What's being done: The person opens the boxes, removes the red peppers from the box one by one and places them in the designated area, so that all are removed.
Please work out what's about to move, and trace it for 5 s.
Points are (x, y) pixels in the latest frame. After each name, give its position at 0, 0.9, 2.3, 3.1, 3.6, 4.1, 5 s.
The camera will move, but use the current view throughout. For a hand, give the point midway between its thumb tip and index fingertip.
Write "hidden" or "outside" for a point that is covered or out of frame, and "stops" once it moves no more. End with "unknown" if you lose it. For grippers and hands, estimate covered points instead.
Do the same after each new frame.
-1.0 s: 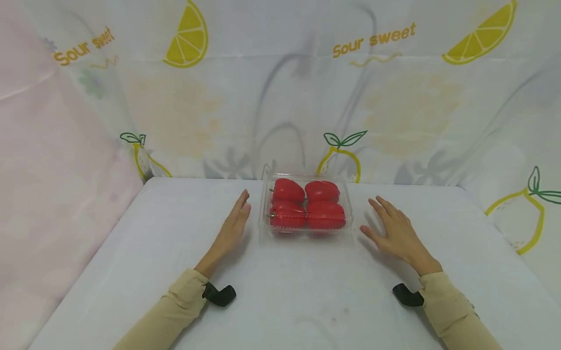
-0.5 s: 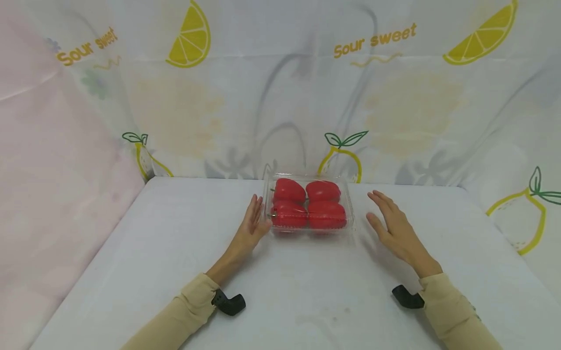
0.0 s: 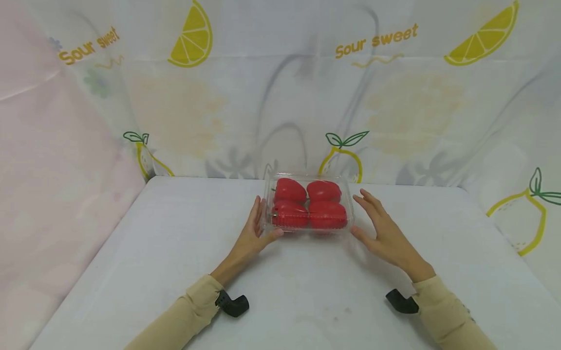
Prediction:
right hand: (348, 214) (330, 222) (333, 222) (336, 223) stops

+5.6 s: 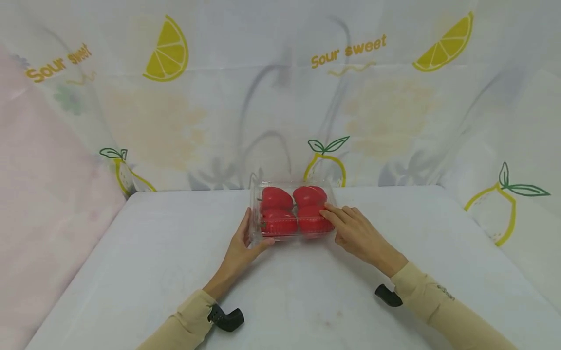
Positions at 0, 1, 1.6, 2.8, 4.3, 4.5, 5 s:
clear plastic clamshell box: (295, 211) (299, 208) (298, 206) (295, 194) stops
right hand: (326, 223) (333, 207) (339, 186) (327, 176) (319, 209) (314, 218) (311, 225)

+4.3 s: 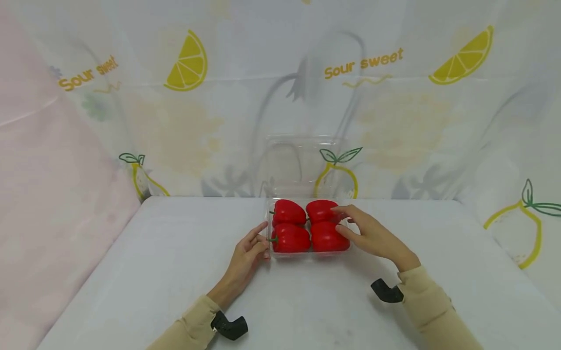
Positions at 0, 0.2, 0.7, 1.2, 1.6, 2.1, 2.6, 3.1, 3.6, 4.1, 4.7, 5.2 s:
red bell pepper: (330, 236) (330, 236) (330, 237) (330, 238) (331, 237) (333, 235) (335, 230) (338, 224) (344, 215) (352, 206) (358, 202) (363, 201)
right hand: (330, 221) (325, 229) (321, 237) (322, 237) (323, 235) (325, 232) (329, 227) (333, 218) (340, 211) (349, 203) (358, 196) (364, 195)

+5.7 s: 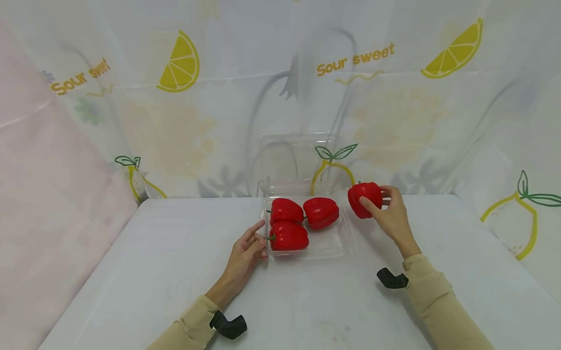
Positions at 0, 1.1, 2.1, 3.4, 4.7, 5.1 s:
right hand: (368, 193) (368, 199) (364, 202) (364, 202) (360, 196) (350, 200)

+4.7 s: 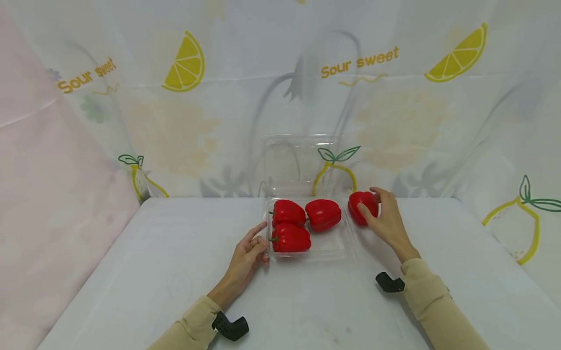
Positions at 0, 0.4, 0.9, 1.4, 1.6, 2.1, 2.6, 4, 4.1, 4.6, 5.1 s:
right hand: (362, 198) (352, 202) (340, 210) (330, 215) (325, 215) (318, 218) (318, 220) (317, 221) (317, 220) (320, 219) (322, 217)

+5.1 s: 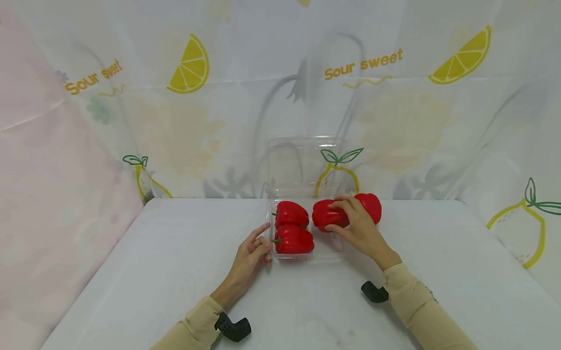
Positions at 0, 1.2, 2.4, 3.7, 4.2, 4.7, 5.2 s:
red bell pepper: (330, 215) (343, 204) (377, 186) (393, 191) (397, 193) (397, 199) (397, 205)
right hand: (325, 219) (342, 207) (381, 187) (399, 187) (404, 189) (404, 195) (404, 201)

